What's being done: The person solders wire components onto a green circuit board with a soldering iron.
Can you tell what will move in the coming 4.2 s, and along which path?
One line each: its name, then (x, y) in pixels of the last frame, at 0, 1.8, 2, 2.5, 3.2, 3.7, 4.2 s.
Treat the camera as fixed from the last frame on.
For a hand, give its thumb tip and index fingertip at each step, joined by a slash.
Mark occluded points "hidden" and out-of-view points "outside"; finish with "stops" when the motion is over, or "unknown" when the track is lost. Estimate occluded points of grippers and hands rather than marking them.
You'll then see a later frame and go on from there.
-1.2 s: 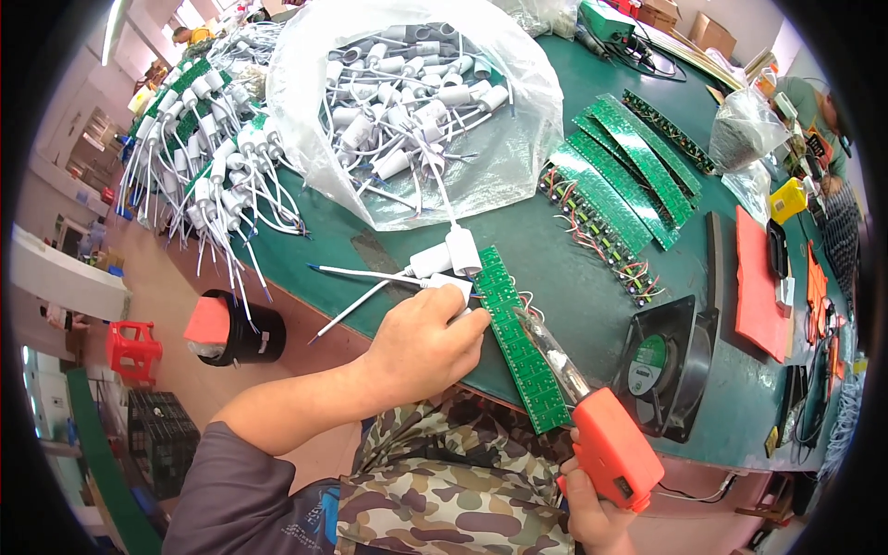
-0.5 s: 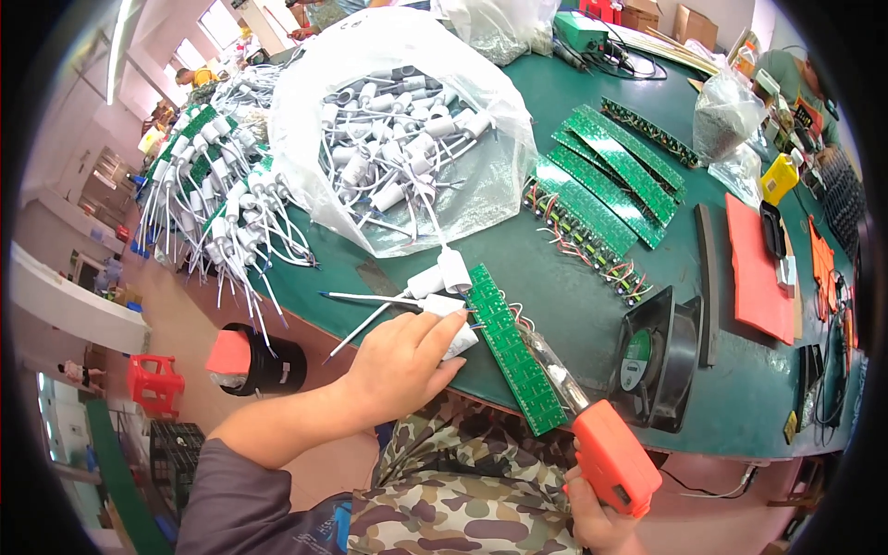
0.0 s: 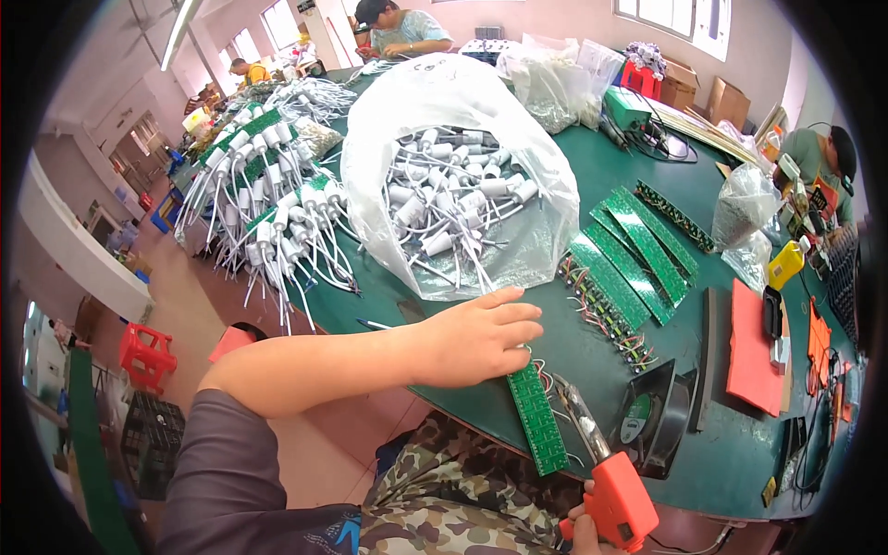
orange soldering gun: (615, 486) (614, 503) (612, 504) (604, 494) (589, 482) stops
left hand: (507, 364)/(515, 354) (490, 411)/(502, 387) (493, 408)/(503, 386) (496, 402)/(506, 390) (488, 405)/(507, 393) stops
right hand: (572, 516)/(588, 485) (566, 531)/(578, 497) (565, 531)/(577, 497) (562, 522)/(567, 498) (559, 512)/(569, 487) stops

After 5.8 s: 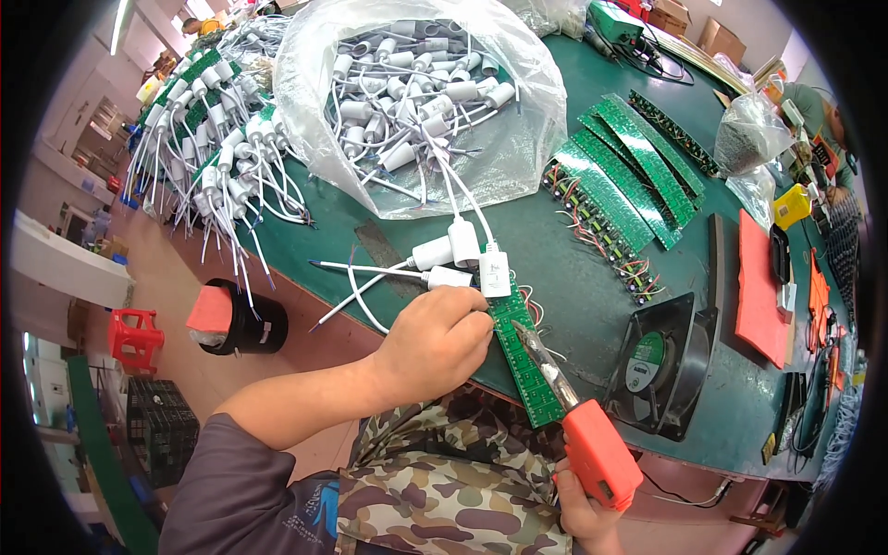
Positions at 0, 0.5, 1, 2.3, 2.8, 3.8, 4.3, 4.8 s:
orange soldering gun: (595, 437) (590, 434) (588, 433) (601, 440) (605, 439) (603, 445) (600, 469) (607, 480)
white wired lamp socket: hidden hidden hidden hidden hidden (462, 58) outside (451, 346)
left hand: (481, 338)/(482, 327) (483, 335)/(483, 329) (482, 335)/(486, 329) (485, 333)/(486, 328) (458, 338)/(480, 324) (466, 94)/(464, 78) (445, 18)/outside (462, 366)/(479, 345)
right hand: (562, 472)/(579, 439) (556, 470)/(570, 438) (556, 467)/(564, 445) (559, 469)/(561, 458) (570, 468)/(575, 455) (566, 473)/(571, 464) (562, 493)/(558, 488) (569, 499)/(566, 488)

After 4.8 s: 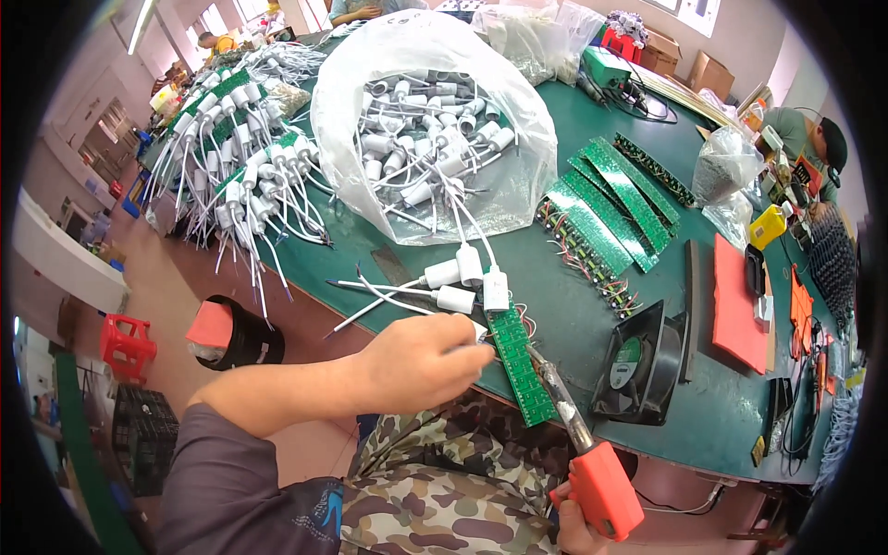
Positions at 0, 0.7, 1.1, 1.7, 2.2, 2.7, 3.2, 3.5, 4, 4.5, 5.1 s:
orange soldering gun: (599, 476) (608, 471) (616, 475) (608, 472) (595, 460) (583, 440) (582, 438) (582, 439) (580, 436) (580, 437) (591, 442)
white wired lamp socket: (459, 350) (451, 163) (430, 164) stops
left hand: (467, 371)/(483, 351) (440, 174)/(454, 146) (478, 321)/(490, 290) (476, 355)/(489, 338) (476, 357)/(487, 342) stops
right hand: (565, 495)/(561, 485) (568, 493)/(567, 475) (570, 494)/(589, 462) (563, 492)/(566, 472) (563, 486)/(572, 460) (552, 472)/(562, 445) (551, 470)/(562, 444) (552, 470)/(563, 444) (551, 469)/(562, 444) (549, 468)/(562, 446) (555, 475)/(567, 450)

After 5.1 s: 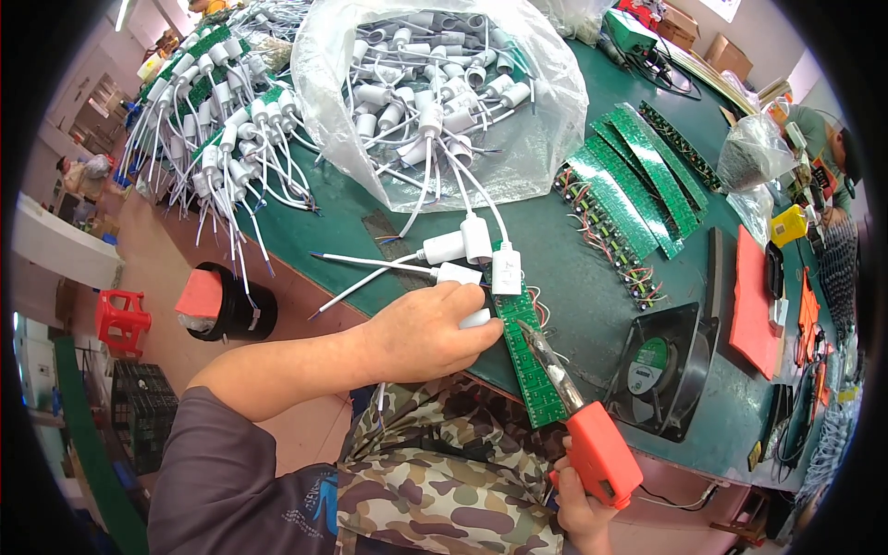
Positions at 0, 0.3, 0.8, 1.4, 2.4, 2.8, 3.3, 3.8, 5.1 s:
orange soldering gun: (597, 438) (594, 437) (595, 441) (600, 452) (606, 446) (600, 448) (606, 459) (598, 457) (586, 446)
white wired lamp socket: hidden hidden hidden hidden (451, 111) (522, 191) (477, 342) stops
left hand: (472, 345)/(492, 329) (473, 345)/(492, 329) (472, 343)/(489, 329) (448, 339)/(473, 308) (448, 129)/(426, 104) (497, 217)/(550, 172) (464, 356)/(486, 336) (461, 372)/(493, 341) (458, 374)/(493, 343)
right hand: (557, 470)/(572, 445) (556, 471)/(572, 442) (556, 473)/(573, 443) (564, 476)/(569, 464) (566, 476)/(582, 448) (560, 478)/(575, 458) (562, 482)/(559, 480) (564, 484)/(576, 455) (557, 475)/(569, 454)

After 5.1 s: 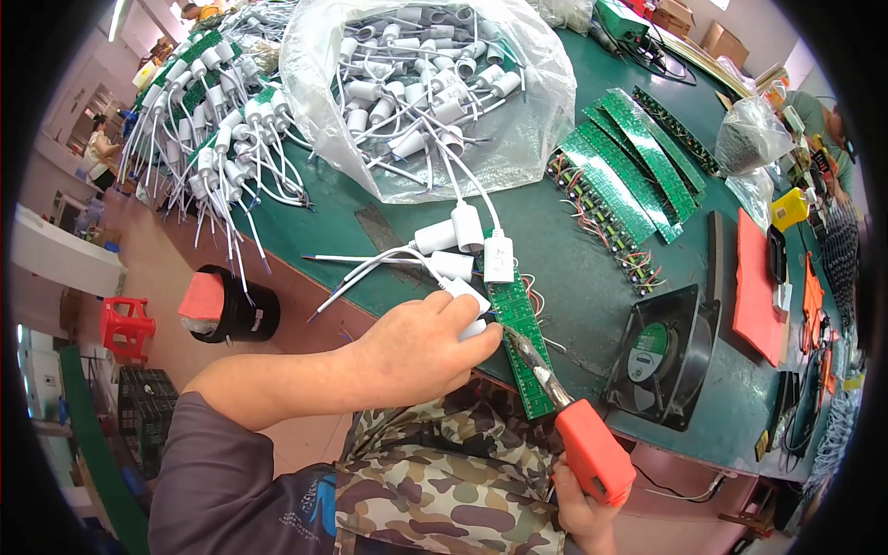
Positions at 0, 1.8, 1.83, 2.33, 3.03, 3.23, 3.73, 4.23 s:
left hand: (455, 365)/(489, 333) (456, 359)/(488, 330) (456, 359)/(487, 330) (460, 356)/(483, 332) (483, 340)/(490, 332) (480, 342)/(489, 335) stops

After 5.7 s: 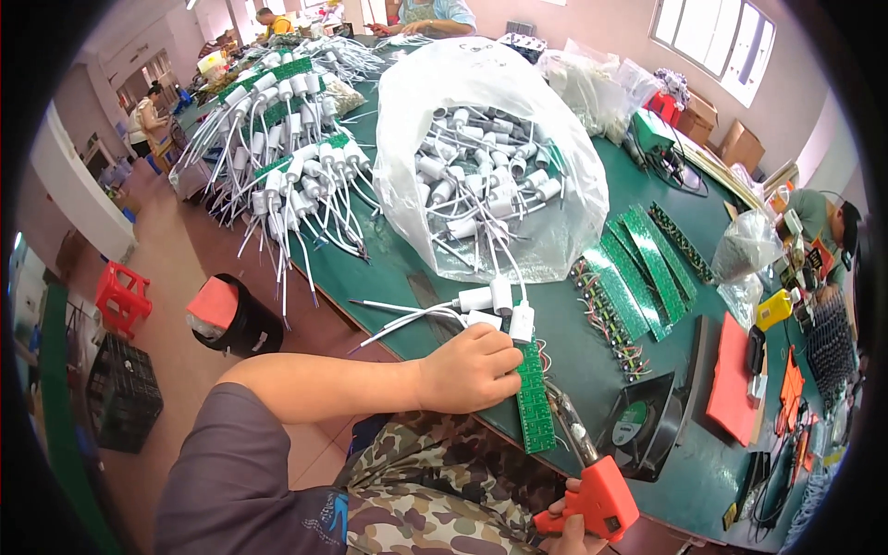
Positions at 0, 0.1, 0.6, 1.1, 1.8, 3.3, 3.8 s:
orange soldering gun: (602, 486) (606, 481) (604, 488) (606, 500) (601, 510) (571, 488) (566, 489)
white wired lamp socket: hidden hidden (507, 186) (543, 128) (492, 389) stops
left hand: (501, 389)/(501, 382) (499, 389)/(501, 379) (510, 210)/(502, 193) (545, 145)/(543, 117) (487, 407)/(511, 394) (482, 413)/(507, 392) (481, 414)/(505, 392)
right hand: (570, 515)/(587, 479) (564, 516)/(583, 475) (559, 521)/(579, 482) (555, 530)/(577, 493) (569, 541)/(586, 504) (540, 520)/(552, 493) (543, 521)/(554, 498)

